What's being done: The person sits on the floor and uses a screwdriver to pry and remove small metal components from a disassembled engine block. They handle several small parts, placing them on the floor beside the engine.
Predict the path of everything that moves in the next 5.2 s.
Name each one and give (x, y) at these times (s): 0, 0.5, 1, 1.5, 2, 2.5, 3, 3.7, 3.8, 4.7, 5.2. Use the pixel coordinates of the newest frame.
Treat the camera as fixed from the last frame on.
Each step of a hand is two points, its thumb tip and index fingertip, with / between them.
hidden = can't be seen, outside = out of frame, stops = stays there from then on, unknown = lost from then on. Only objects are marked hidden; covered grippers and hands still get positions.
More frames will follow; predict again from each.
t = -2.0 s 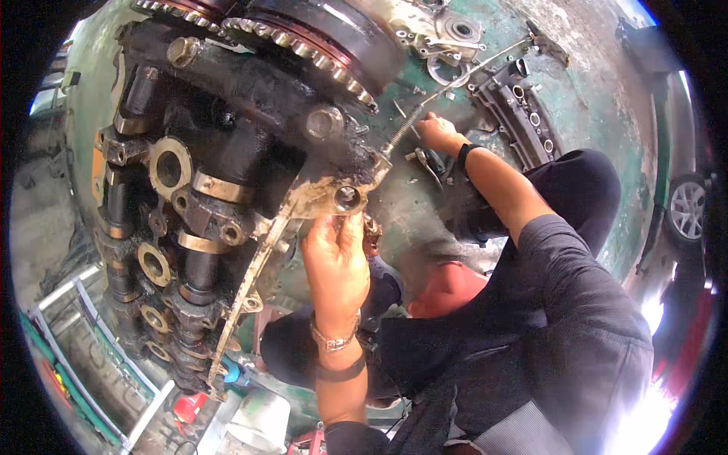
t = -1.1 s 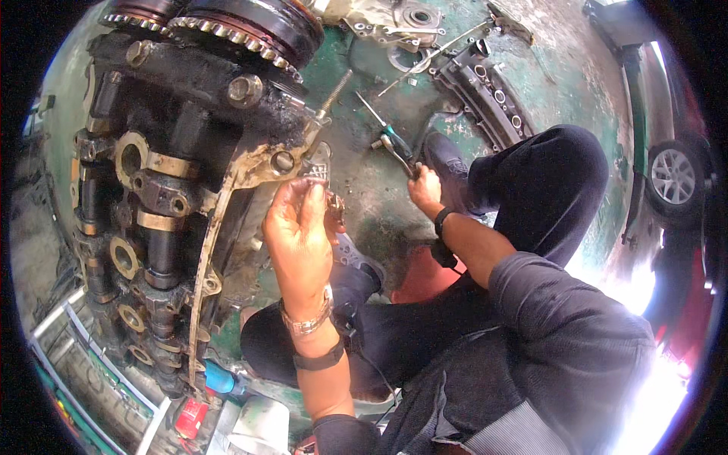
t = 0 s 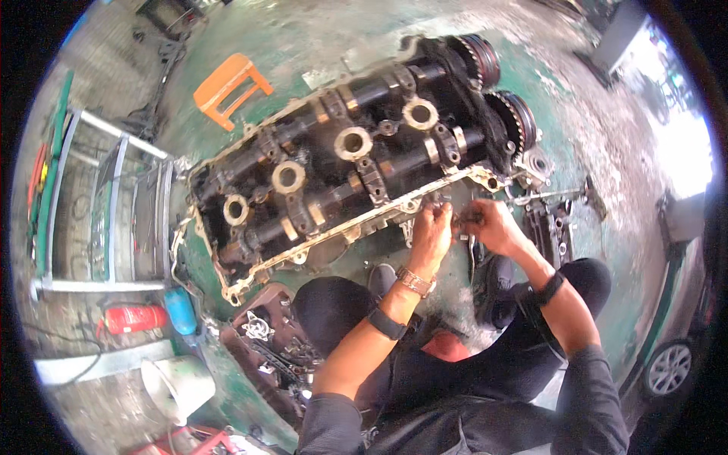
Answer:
bunch of dark oily bolts: (457, 221) (472, 233) (475, 239) (469, 232) (462, 225) (458, 220) (464, 219) (461, 215) (461, 215) (466, 208) (469, 208)
left hand: (448, 203)/(450, 213) (469, 223)/(464, 225) (478, 230)/(471, 232) (464, 216)/(467, 224) (462, 197)/(465, 211) (457, 196)/(461, 211) (466, 202)/(469, 211) (470, 204)/(471, 212) (471, 205)/(471, 214) (474, 201)/(475, 206) (478, 204)/(478, 202)
right hand: (463, 225)/(464, 217) (464, 250)/(467, 234) (474, 244)/(474, 207) (475, 239)/(478, 201) (522, 173)/(522, 142) (462, 160)/(441, 116) (462, 157)/(437, 118) (462, 161)/(440, 116) (463, 160)/(440, 116) (406, 193)/(368, 144) (405, 194)/(371, 148)

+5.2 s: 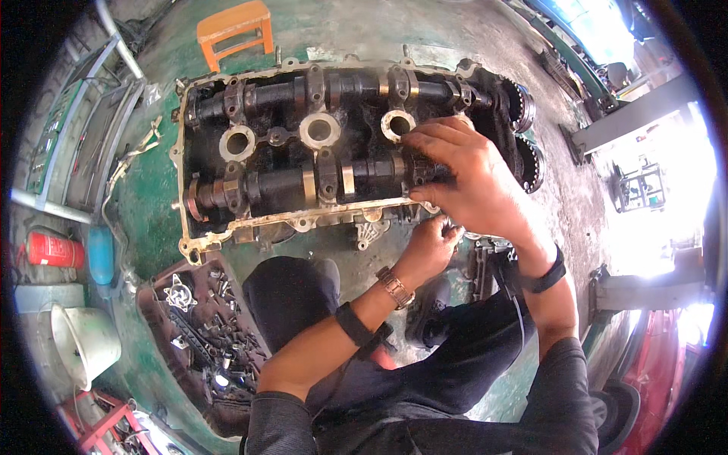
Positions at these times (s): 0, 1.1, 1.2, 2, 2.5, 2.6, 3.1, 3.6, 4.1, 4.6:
left hand: (459, 229)/(457, 227) (453, 234)/(449, 238) (454, 234)/(450, 239) (448, 235)/(439, 245) (449, 234)/(443, 241) (451, 234)/(444, 240) (455, 231)/(452, 235) stops
right hand: (424, 197)/(413, 140) (504, 180)/(509, 125) (504, 185)/(507, 130) (477, 188)/(478, 142) (491, 165)/(496, 115) (494, 141)/(499, 99) (465, 110)/(458, 74) (461, 108)/(454, 78) (450, 103)/(448, 58) (405, 107)/(399, 72)

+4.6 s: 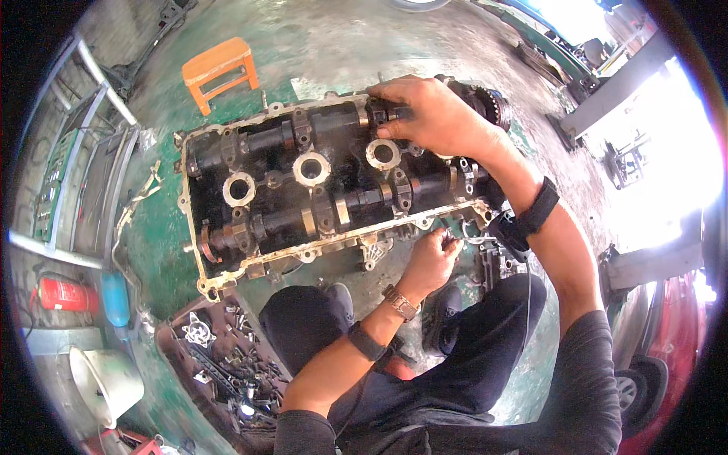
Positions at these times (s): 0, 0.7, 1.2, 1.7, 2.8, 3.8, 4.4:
left hand: (458, 242)/(452, 250) (459, 241)/(453, 249) (460, 241)/(453, 248) (464, 239)/(456, 244) (468, 243)/(458, 234) (483, 261)/(474, 222) (481, 251)/(472, 226)
right hand: (386, 133)/(376, 101) (389, 131)/(374, 93) (372, 129)/(365, 79) (314, 143)/(300, 103) (310, 139)/(296, 91) (270, 248)/(248, 201) (263, 245)/(249, 205)

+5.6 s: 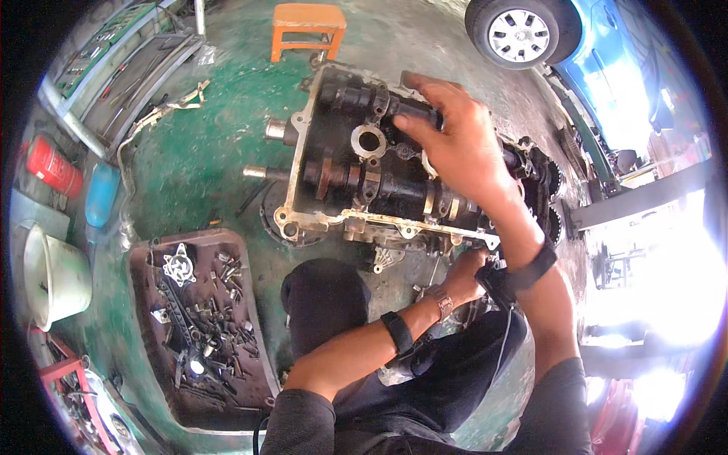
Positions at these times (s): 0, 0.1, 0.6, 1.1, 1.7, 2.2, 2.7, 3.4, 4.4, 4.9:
bunch of dark oily bolts: hidden hidden hidden hidden hidden (439, 270) (459, 286) (452, 288) (459, 290) (452, 280)
left hand: (494, 279)/(490, 266) (494, 280)/(489, 269) (483, 273)/(485, 258) (461, 264)/(462, 253) (482, 257)/(473, 274) (456, 241)/(439, 248) (467, 267)/(466, 281) (457, 279)/(450, 281) (477, 271)/(465, 289) (452, 251)/(449, 269)
right hand: (406, 121)/(413, 81) (391, 119)/(398, 80) (354, 126)/(375, 118) (351, 126)/(376, 77) (496, 307)/(512, 282) (459, 299)/(472, 271) (455, 298)/(463, 278) stops

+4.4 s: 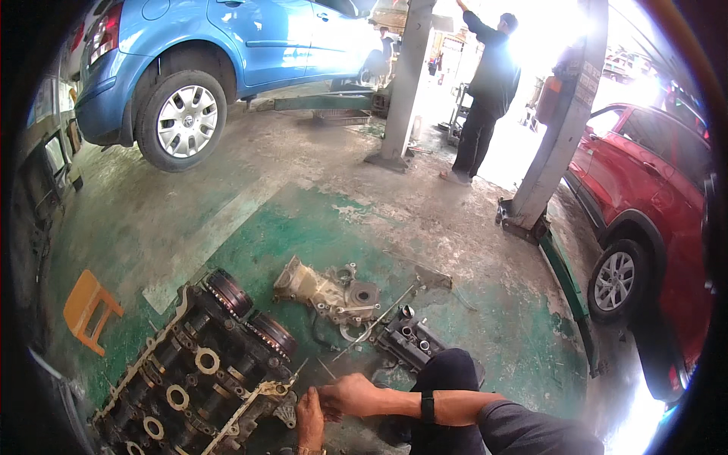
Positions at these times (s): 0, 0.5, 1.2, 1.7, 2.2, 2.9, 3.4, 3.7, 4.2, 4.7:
bunch of dark oily bolts: (324, 404) (313, 401) (313, 405) (327, 387) (327, 390) (323, 399) (325, 398) (326, 400) (324, 402) (323, 395)
left hand: (310, 385)/(327, 398) (286, 387)/(309, 389) (286, 391)/(315, 391) (292, 389)/(323, 390) (300, 390)/(324, 394) (307, 390)/(326, 393) (312, 391)/(327, 393) (319, 391)/(328, 392) (325, 396)/(327, 397) (312, 395)/(322, 393)
right hand: (329, 406)/(322, 390) (323, 409)/(315, 398) (323, 421)/(311, 406) (336, 395)/(330, 386) (332, 397)/(327, 385) (331, 405)/(329, 391) (329, 406)/(330, 393) (331, 407)/(332, 390) (334, 416)/(330, 397) (332, 399)/(329, 388)

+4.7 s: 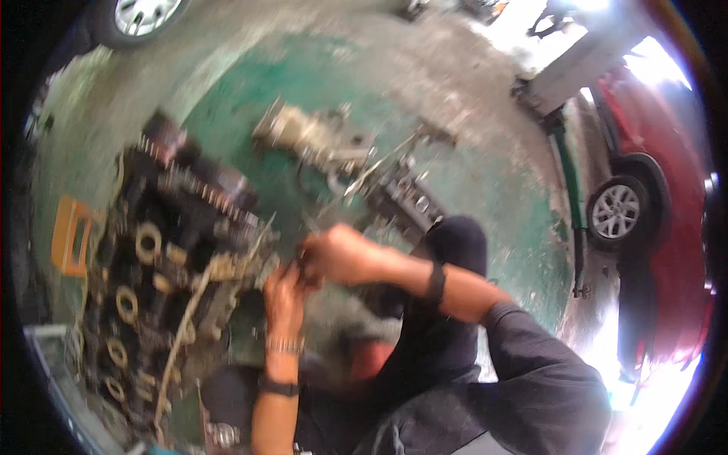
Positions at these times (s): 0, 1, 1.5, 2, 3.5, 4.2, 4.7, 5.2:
bunch of dark oily bolts: (304, 264) (298, 263) (297, 264) (300, 268) (295, 278) (325, 225) (317, 243) (304, 264)
left hand: (290, 264)/(302, 260) (271, 260)/(295, 250) (271, 259)/(295, 252) (290, 263)/(298, 252) (271, 259)/(305, 259) (244, 265)/(295, 244) (244, 265)/(295, 242) (260, 264)/(307, 250)
right hand: (314, 269)/(311, 254) (347, 177)/(297, 211) (331, 193)/(298, 219) (304, 267)/(289, 237) (305, 295)/(288, 270) (327, 234)/(324, 217) (317, 255)/(307, 229) (312, 275)/(302, 257)

